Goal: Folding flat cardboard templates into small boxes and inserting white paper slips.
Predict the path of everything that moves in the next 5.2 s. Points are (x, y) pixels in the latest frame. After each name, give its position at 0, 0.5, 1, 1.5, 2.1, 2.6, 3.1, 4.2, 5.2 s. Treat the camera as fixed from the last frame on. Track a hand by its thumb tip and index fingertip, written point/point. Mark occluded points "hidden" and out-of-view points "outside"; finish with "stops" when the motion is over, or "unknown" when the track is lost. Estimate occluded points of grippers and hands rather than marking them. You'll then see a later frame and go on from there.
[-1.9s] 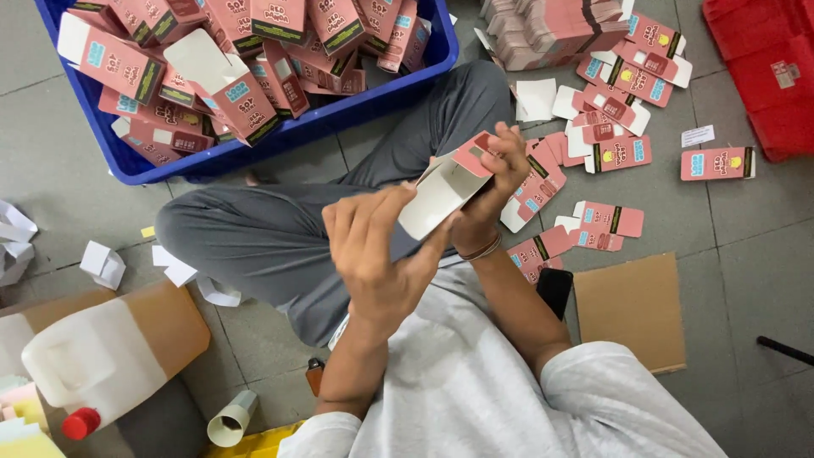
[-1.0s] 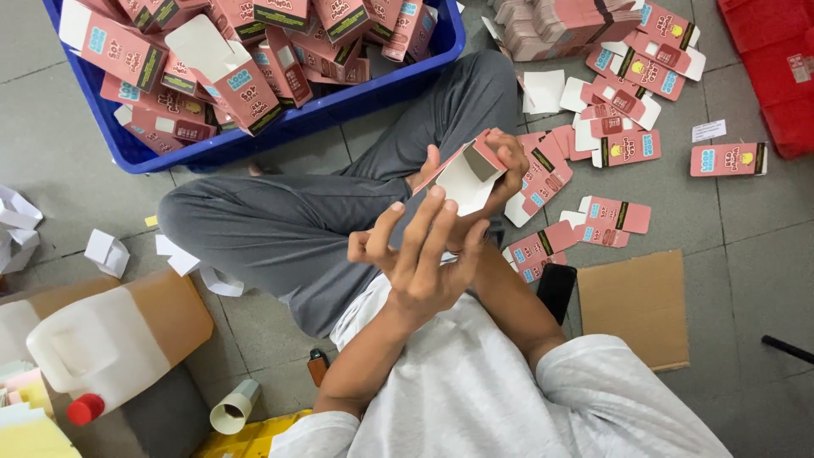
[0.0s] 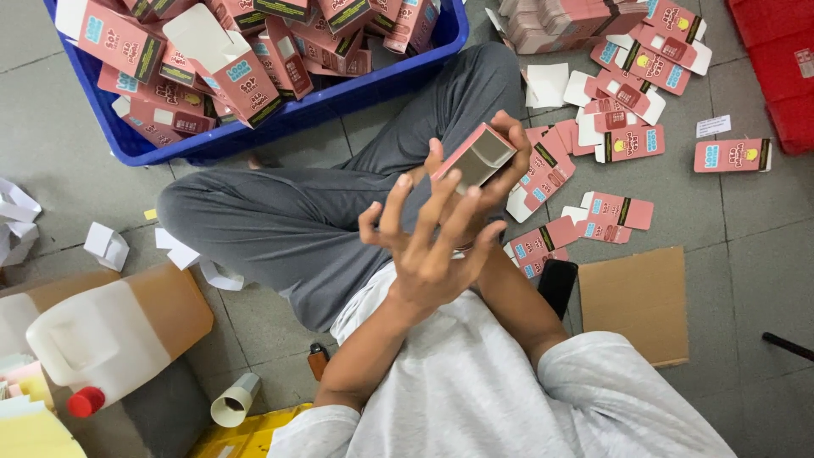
pink cardboard box: (474, 158) (424, 171) (210, 59) (218, 61) hidden hidden hidden hidden hidden
white paper slip: (481, 162) (424, 175) hidden hidden hidden hidden hidden hidden hidden
thin rubber band: hidden hidden (465, 162) (480, 158) (483, 187) (468, 174) hidden hidden hidden
pink cardboard box: (630, 142) (630, 142) (630, 142) (630, 142) (630, 142) (630, 142) (630, 142) (631, 155) (483, 156)
left hand: (500, 218)/(477, 190) (448, 207)/(389, 150) (190, 76)/(161, 76) (203, 50)/(156, 26) (331, 160)/(311, 141) (457, 192)/(450, 168) (318, 199)/(320, 198) (176, 294)/(127, 273) (480, 217)/(426, 126)
right hand: (437, 144)/(512, 129) (386, 179)/(469, 136) (415, 183)/(487, 134) (473, 166)/(527, 132) (526, 168)/(562, 154) (464, 180)/(479, 168) (485, 177)/(494, 168) (627, 159)/(624, 154) (477, 219)/(483, 116)

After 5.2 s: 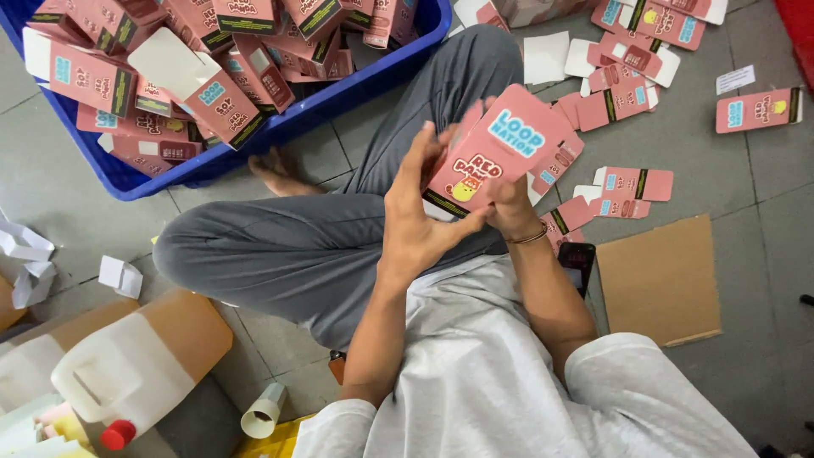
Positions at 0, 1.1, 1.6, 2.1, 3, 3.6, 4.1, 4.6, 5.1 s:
pink cardboard box: (493, 153) (500, 171) (415, 215) (391, 227) (403, 265) (396, 261) (394, 257) (406, 259) (417, 254)
left hand: (496, 212)/(429, 124) (423, 199)/(391, 167) (363, 205)/(357, 191) (380, 232)/(345, 208) (384, 243)/(352, 228) (392, 232)/(375, 223) (382, 219)/(382, 211) (393, 233)/(397, 217) (412, 236)/(395, 199)
right hand: (493, 212)/(489, 101) (488, 175)/(491, 161) (439, 245)/(519, 214) (397, 258)/(398, 163) (415, 279)/(436, 210) (402, 268)/(409, 211) (402, 264)/(406, 197) (413, 260)/(429, 206) (424, 244)/(442, 198)

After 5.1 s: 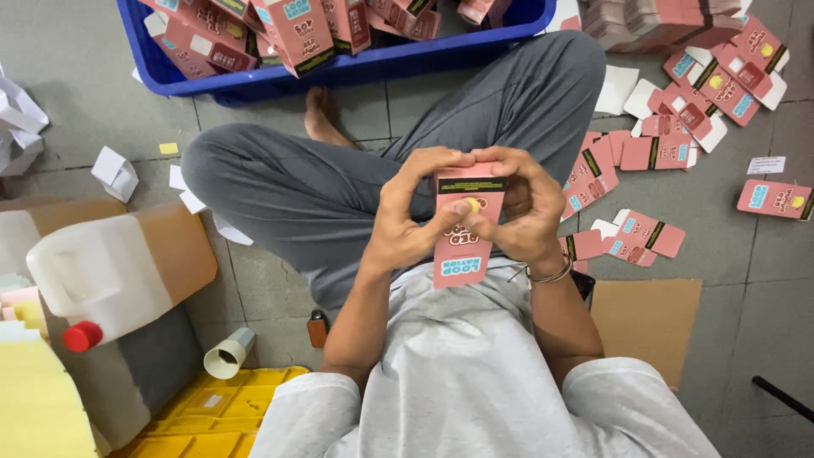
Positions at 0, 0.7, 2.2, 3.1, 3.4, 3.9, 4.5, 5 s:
pink cardboard box: (466, 224) (484, 217) (526, 176) (544, 145) stops
white paper slip: (616, 90) (616, 90) (630, 80) (544, 170) (517, 185) (517, 180) (496, 187) (460, 182)
left hand: (471, 203)/(464, 161) (476, 233)/(479, 192) (521, 202)/(510, 159) (497, 156)/(509, 133) (480, 159)/(486, 155) (475, 176)/(486, 161) (471, 243)/(477, 174) (453, 235)/(447, 185)
right hand: (466, 218)/(497, 177) (497, 183)/(474, 153) (627, 91)/(640, 92) (551, 165)/(558, 146) (525, 171)/(537, 164) (523, 171)/(533, 167) (512, 175)/(538, 129) (464, 236)/(507, 128)

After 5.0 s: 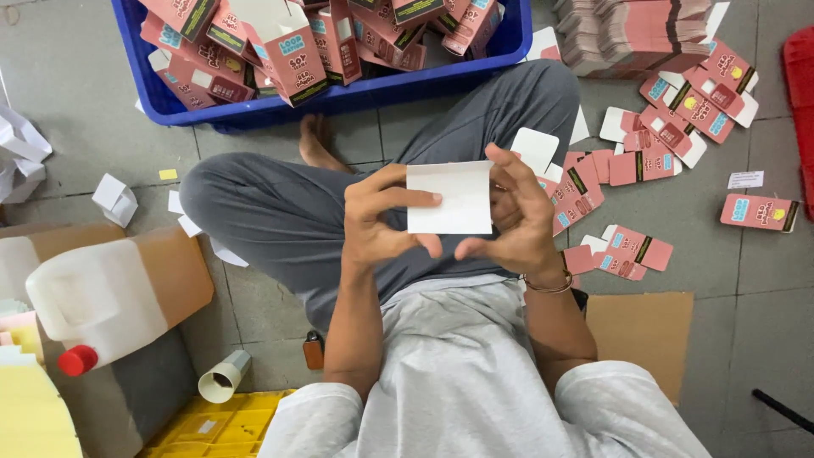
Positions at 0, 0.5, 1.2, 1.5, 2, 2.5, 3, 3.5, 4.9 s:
pink cardboard box: (533, 165) (533, 165) (533, 165) (533, 165) (515, 203) (517, 194) (474, 184) (479, 198) (472, 187)
white paper slip: (449, 198) (440, 193) (433, 209) (393, 210) (388, 202) (395, 197) (450, 193) (466, 212) (482, 200)
left hand: (444, 249)/(438, 202) (439, 212)/(405, 180) (443, 238)/(421, 183) (412, 242)/(380, 186) (405, 234)/(370, 170) (415, 231)/(375, 158) (463, 213)/(448, 152) (462, 219)/(476, 178) (462, 229)/(478, 168)
right hand: (456, 250)/(493, 148) (447, 209)/(479, 167) (449, 227)/(465, 174) (488, 196)/(523, 145) (486, 203)/(566, 172) (466, 217)/(541, 178) (442, 203)/(517, 171) (441, 197)/(531, 178) (445, 201)/(510, 172)

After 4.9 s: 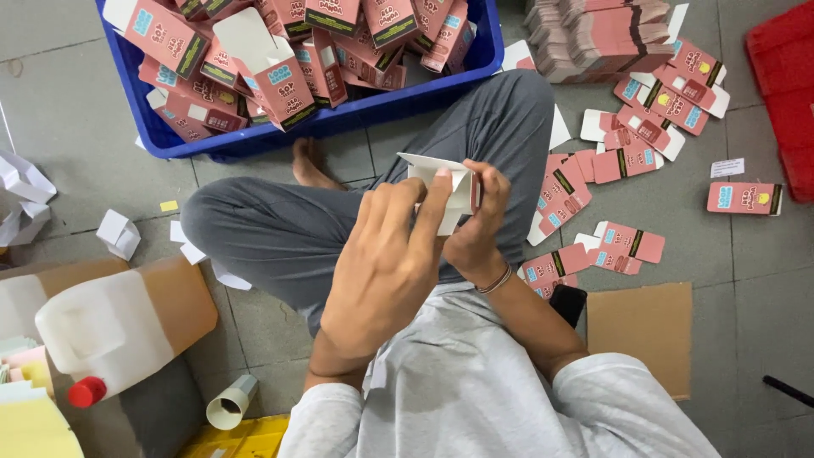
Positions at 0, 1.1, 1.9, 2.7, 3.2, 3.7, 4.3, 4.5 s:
pink cardboard box: (450, 191) (467, 185) (428, 187) hidden hidden hidden hidden hidden
white paper slip: (454, 201) (481, 189) (439, 179) hidden hidden hidden hidden hidden
left hand: (438, 230)/(446, 171) (459, 204)/(479, 198) (419, 210)/(385, 161) unknown
right hand: (427, 206)/(484, 173) (472, 229)/(508, 155) (407, 231)/(475, 156) (488, 190)/(502, 165) (569, 164)/(576, 156) (588, 156)/(593, 146) (620, 145)/(631, 154) (628, 151)/(635, 154)

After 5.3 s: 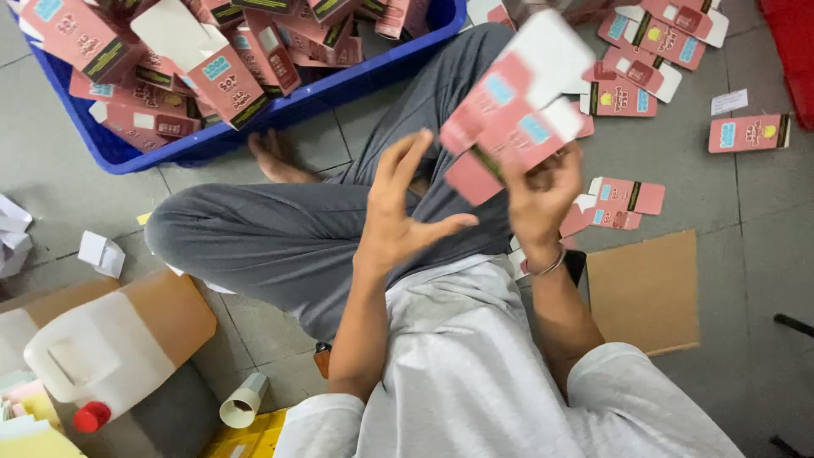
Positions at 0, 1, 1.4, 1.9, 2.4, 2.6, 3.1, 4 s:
pink cardboard box: (511, 121) (405, 164) (411, 183) (450, 177) (412, 215) (412, 231) (406, 236) (395, 240)
left hand: (475, 222)/(429, 137) (444, 212)/(367, 139) (422, 206)/(372, 135) (372, 248)/(342, 158) (408, 238)/(388, 201) (400, 237)/(388, 206) (406, 247)/(391, 217) (391, 215)/(394, 206)
right hand: (508, 158)/(544, 134) (433, 237)/(472, 170) (423, 205)/(402, 204) (448, 201)/(503, 132) (407, 229)/(439, 186) (404, 237)/(433, 193) (402, 229)/(437, 182) (391, 227)/(413, 199)

